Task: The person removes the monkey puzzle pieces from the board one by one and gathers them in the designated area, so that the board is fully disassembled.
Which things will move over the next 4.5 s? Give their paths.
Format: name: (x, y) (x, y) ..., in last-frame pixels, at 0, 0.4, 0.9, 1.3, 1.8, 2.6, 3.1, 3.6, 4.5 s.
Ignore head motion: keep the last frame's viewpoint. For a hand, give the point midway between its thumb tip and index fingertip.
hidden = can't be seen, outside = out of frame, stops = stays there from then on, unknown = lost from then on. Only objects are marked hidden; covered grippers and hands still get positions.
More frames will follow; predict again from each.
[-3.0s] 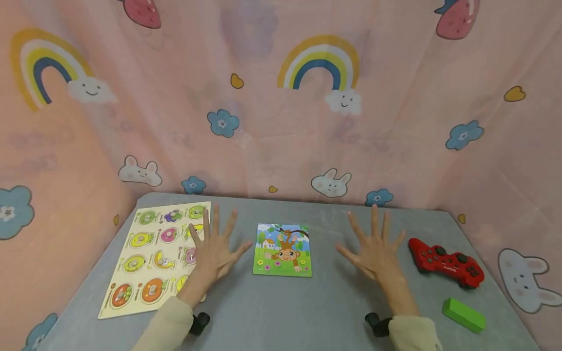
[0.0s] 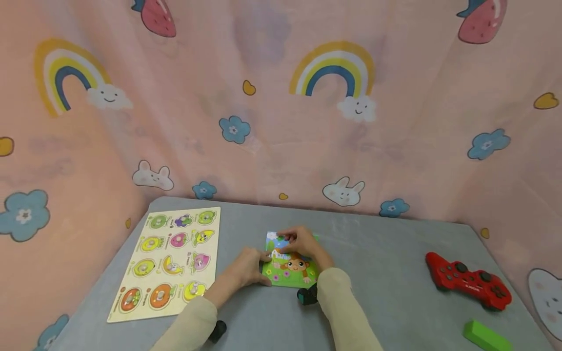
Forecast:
puzzle piece with sky and leaves: (277, 241) (277, 241) (277, 241) (277, 241) (276, 240) (277, 239) (282, 238) (293, 237) (321, 241)
right hand: (286, 241) (284, 242) (281, 243) (282, 241) (283, 240) (290, 238) (295, 235) (306, 234) (332, 239)

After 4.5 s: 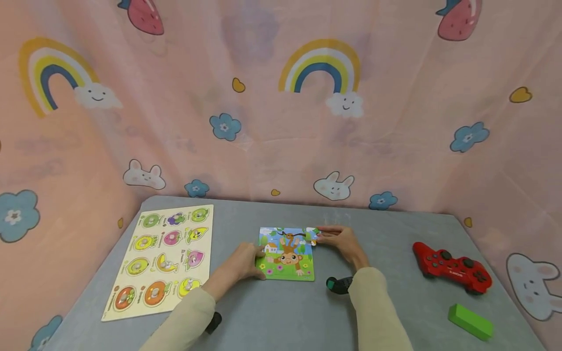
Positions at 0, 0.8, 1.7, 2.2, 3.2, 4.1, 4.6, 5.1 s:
right hand: (324, 232) (333, 232) (332, 234) (337, 230) (307, 231) (292, 237) stops

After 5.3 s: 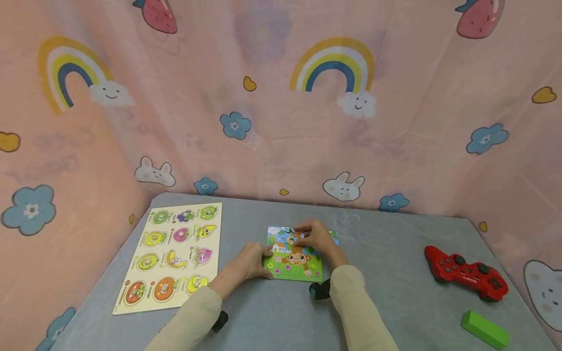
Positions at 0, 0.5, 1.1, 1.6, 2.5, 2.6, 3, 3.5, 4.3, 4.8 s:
puzzle piece with monkey tail: (295, 235) (297, 233) (309, 232) (323, 233) (344, 236) (346, 237) (350, 238) stops
right hand: (301, 235) (309, 232) (321, 232) (332, 231) (355, 235) (357, 235) (363, 235) (364, 237) (363, 238) (368, 236)

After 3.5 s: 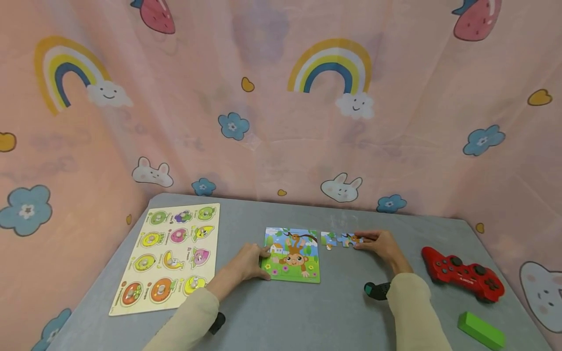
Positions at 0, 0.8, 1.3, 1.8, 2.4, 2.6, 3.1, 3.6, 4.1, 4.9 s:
right hand: (361, 238) (361, 239) (366, 236) (368, 229) (343, 232) (334, 234) (317, 238) (314, 239) (313, 240) (318, 235)

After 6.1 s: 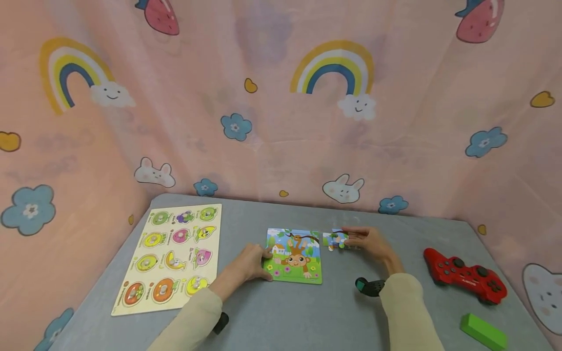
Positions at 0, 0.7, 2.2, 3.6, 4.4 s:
puzzle piece with curved branch: (339, 237) (358, 239) (375, 244) stops
right hand: (350, 234) (370, 237) (384, 241) (374, 235) (322, 242)

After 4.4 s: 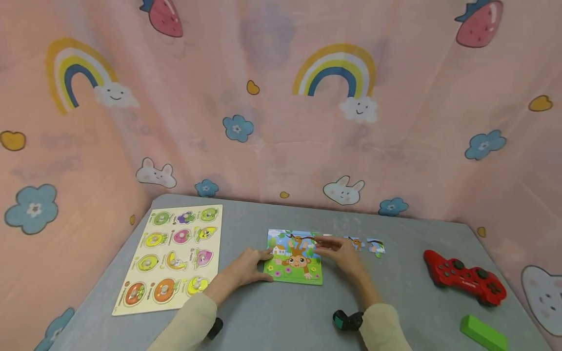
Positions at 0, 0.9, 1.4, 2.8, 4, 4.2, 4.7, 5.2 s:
puzzle piece with little house: (278, 253) (278, 253) (278, 252) (280, 253) (293, 254) (298, 255) (312, 256) (327, 257)
right hand: (323, 243) (289, 249) (289, 252) (285, 252) (303, 252) (308, 254) (321, 254) (336, 255)

